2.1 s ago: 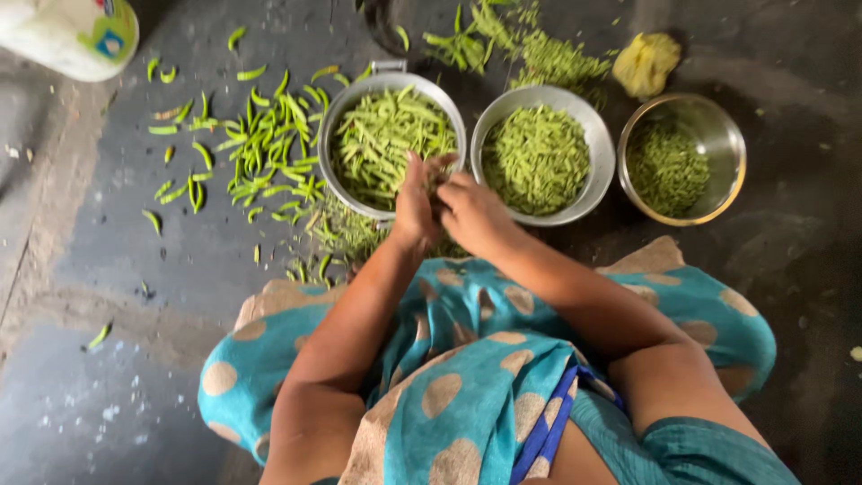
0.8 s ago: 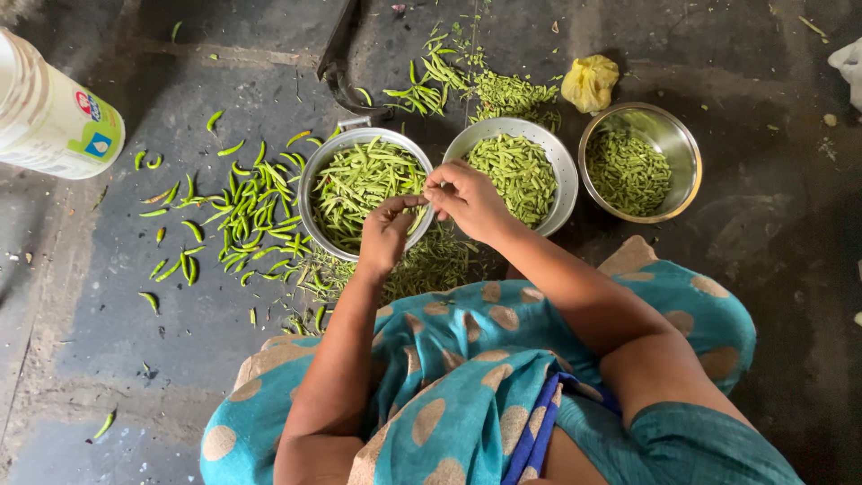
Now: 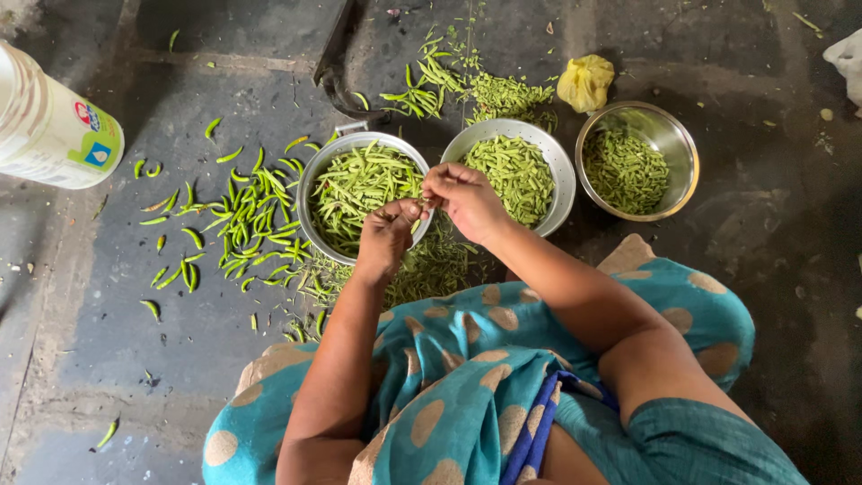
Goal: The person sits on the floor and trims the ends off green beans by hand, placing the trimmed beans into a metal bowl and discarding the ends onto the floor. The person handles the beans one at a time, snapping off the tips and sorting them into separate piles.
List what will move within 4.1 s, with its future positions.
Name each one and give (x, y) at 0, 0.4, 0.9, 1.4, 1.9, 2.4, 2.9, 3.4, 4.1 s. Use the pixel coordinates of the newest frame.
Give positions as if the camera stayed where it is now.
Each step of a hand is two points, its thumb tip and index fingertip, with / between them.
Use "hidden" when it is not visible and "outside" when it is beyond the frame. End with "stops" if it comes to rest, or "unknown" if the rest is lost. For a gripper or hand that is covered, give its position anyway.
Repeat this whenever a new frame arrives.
left hand: (411, 204)/(419, 211) (409, 205)/(416, 205) (405, 206)/(410, 207) (397, 204)/(402, 204) (406, 212)/(411, 211) (396, 200)/(399, 198) (398, 204)/(403, 201) (394, 197)/(418, 189) (412, 208)/(406, 198)
right hand: (434, 181)/(429, 183) (423, 201)/(420, 201) (419, 207)/(422, 205) (414, 227)/(422, 215) (422, 215)/(429, 207) (405, 250)/(411, 245) (469, 200)/(466, 194) (411, 227)/(409, 221) (424, 212)/(421, 200)

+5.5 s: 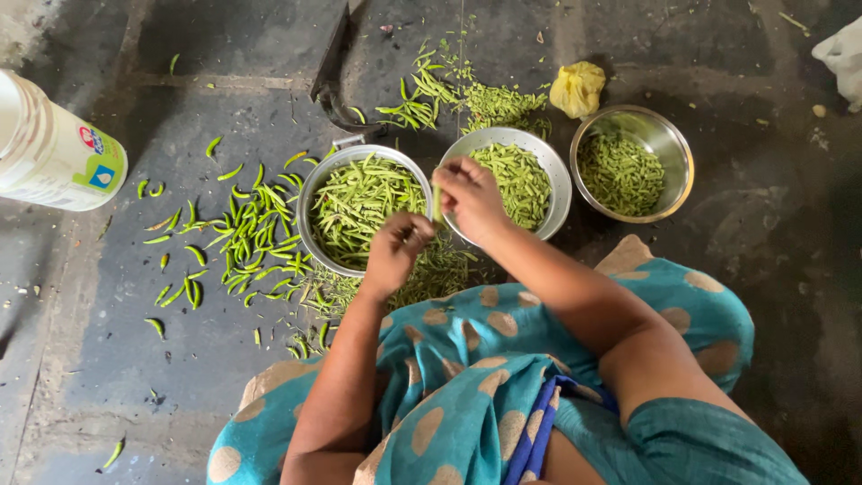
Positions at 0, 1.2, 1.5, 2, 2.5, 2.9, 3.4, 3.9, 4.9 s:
green bean: hidden hidden hidden hidden (411, 219) (420, 218) (413, 211) (427, 208) hidden
left hand: (425, 233)/(426, 231) (417, 219)/(427, 223) (408, 216)/(415, 215) (394, 211)/(401, 210) (413, 226)/(412, 210) (416, 230)/(418, 223) (406, 215)/(415, 222) (418, 215)/(429, 220) (390, 207)/(401, 206)
right hand: (438, 176)/(438, 175) (438, 186)/(435, 185) (439, 187)/(437, 185) (407, 252)/(416, 245) (423, 225)/(409, 212) (429, 216)/(422, 209) (421, 208)/(415, 205) (447, 187)/(444, 186) (404, 273)/(415, 261)

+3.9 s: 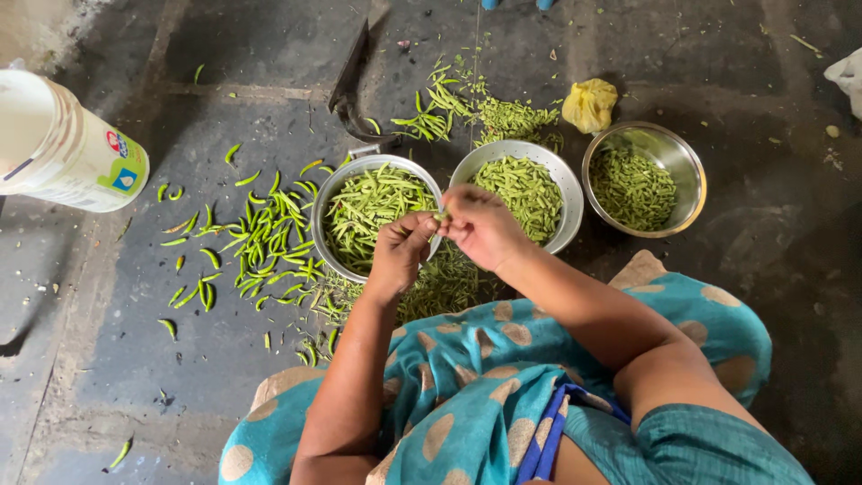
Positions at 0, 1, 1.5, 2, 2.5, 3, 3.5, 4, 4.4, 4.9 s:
left hand: (429, 223)/(440, 229) (402, 215)/(413, 215) (416, 223)/(426, 226) (418, 224)/(427, 219) (429, 230)/(432, 233) (440, 243)/(445, 244) (410, 217)/(429, 208) (424, 227)/(426, 221) (421, 225)/(423, 225) (413, 224)/(419, 224)
right hand: (460, 197)/(457, 196) (414, 280)/(424, 269) (429, 231)/(436, 225) (439, 237)/(431, 230) (437, 231)/(434, 225) (461, 191)/(457, 188) (451, 213)/(452, 205) (442, 229)/(439, 222) (443, 229)/(433, 217) (432, 219)/(432, 216)

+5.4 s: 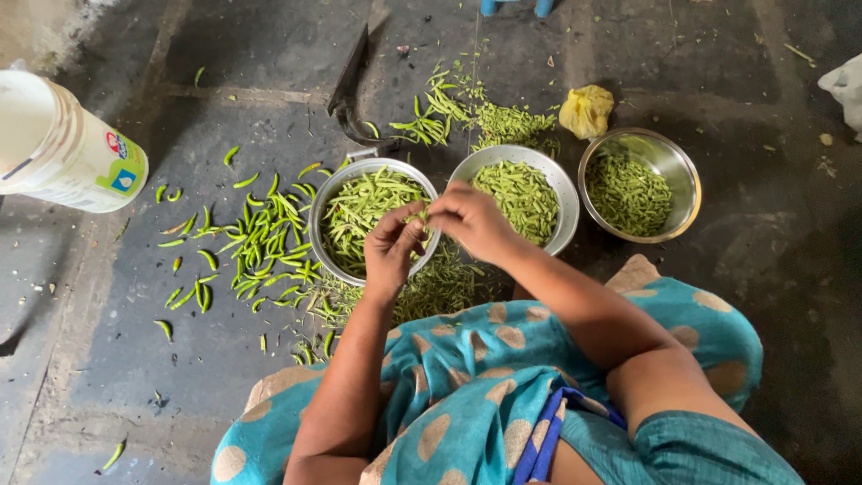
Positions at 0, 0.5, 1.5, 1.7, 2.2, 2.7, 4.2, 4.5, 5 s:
green bean: (419, 217) (474, 191) hidden hidden hidden hidden hidden hidden hidden
green bean: hidden hidden hidden hidden (427, 227) (463, 204) hidden hidden hidden
left hand: (418, 225)/(419, 212) (437, 242)/(438, 233) (418, 229)/(416, 222) (430, 238)/(423, 230) (421, 230)/(425, 228) (435, 274)/(439, 270) (423, 224)/(435, 224) (412, 222)/(421, 225) (418, 227)/(428, 230)
right hand: (433, 217)/(437, 212) (474, 161)/(470, 163) (437, 224)/(429, 217) (444, 229)/(435, 224) (429, 229)/(436, 224) (454, 179)/(451, 179) (442, 199)/(438, 202) (458, 188)/(456, 187) (426, 243)/(431, 239)

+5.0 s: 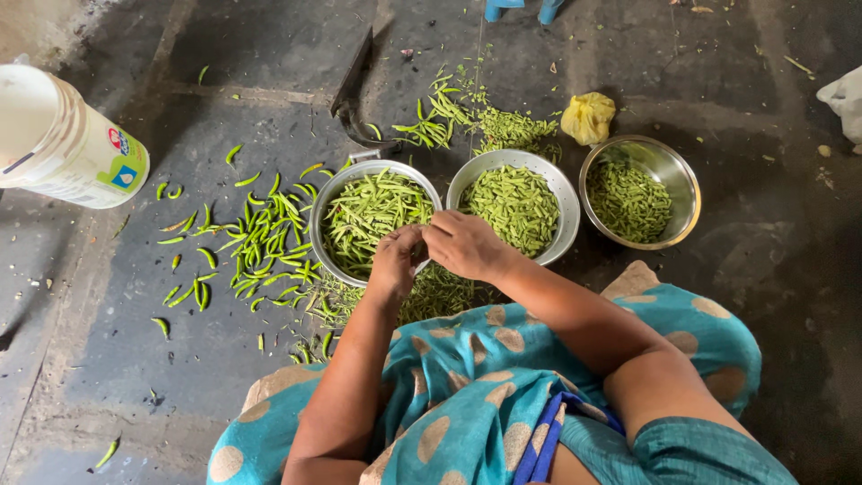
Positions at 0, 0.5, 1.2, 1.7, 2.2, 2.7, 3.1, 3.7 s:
left hand: (419, 229)/(430, 232) (404, 223)/(407, 200) (424, 229)/(427, 224) (424, 225)/(433, 226) (415, 223)/(423, 223) (435, 244)/(436, 233) (436, 280)/(438, 271) (374, 261)/(374, 247)
right hand: (428, 245)/(433, 241) (430, 241)/(426, 231) (433, 226)/(433, 223) (466, 183)/(467, 180) (428, 240)/(435, 236) (450, 219)/(441, 238) (489, 210)/(496, 200) (471, 247)/(470, 235)

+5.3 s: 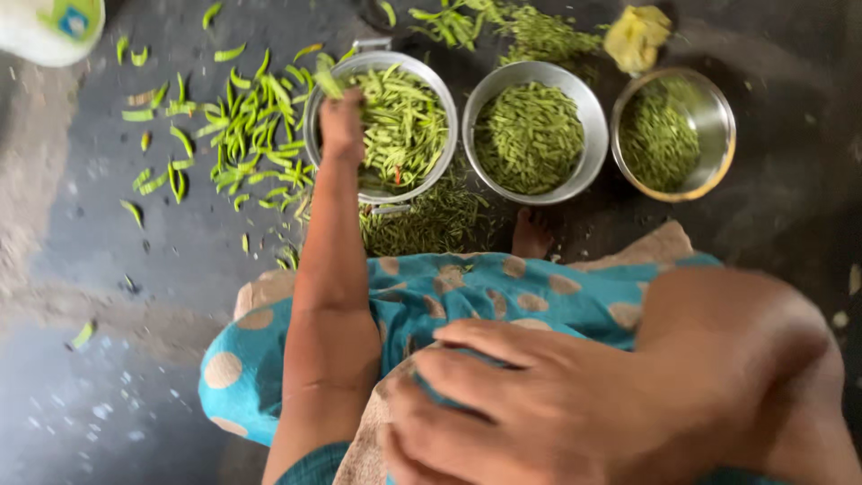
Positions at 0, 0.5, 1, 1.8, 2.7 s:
bunch of green beans: (331, 84) (374, 65) (480, 189) (438, 149) (411, 146)
left hand: (356, 89)/(358, 86) (308, 30)/(328, 37) (428, 155)/(445, 170) (437, 135)/(450, 132) (445, 148)/(435, 169)
right hand: (479, 479)/(411, 432) outside (609, 356)/(583, 323) (471, 167)/(468, 160) (498, 173)/(495, 161)

